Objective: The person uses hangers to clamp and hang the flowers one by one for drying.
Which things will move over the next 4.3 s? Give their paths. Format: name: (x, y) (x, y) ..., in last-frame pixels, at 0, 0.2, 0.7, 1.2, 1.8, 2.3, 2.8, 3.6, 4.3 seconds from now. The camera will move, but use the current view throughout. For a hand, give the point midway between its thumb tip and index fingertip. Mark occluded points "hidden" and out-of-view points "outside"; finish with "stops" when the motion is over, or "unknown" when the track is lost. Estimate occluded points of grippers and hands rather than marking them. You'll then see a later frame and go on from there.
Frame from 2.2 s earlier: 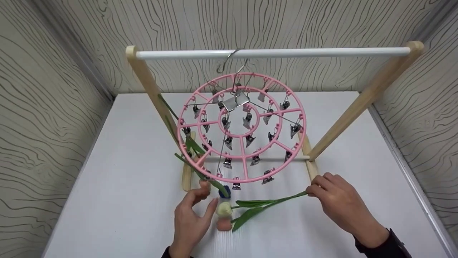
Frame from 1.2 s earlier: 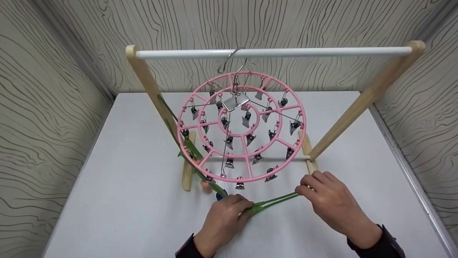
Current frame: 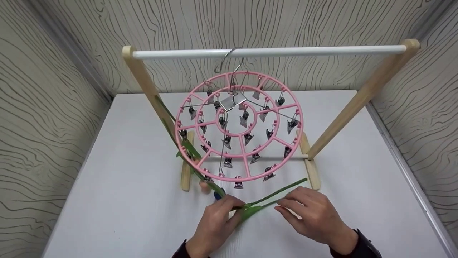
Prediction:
cream tulip: (262, 200) (256, 202) (236, 200) (230, 196) (231, 195) (231, 195) (232, 195) (236, 195) (237, 195)
left hand: (250, 215) (248, 214) (240, 210) (235, 207) (235, 206) (236, 206) (237, 206) (239, 207) (241, 207)
right hand: (282, 213) (276, 208) (256, 199) (243, 192) (238, 189) (241, 191) stops

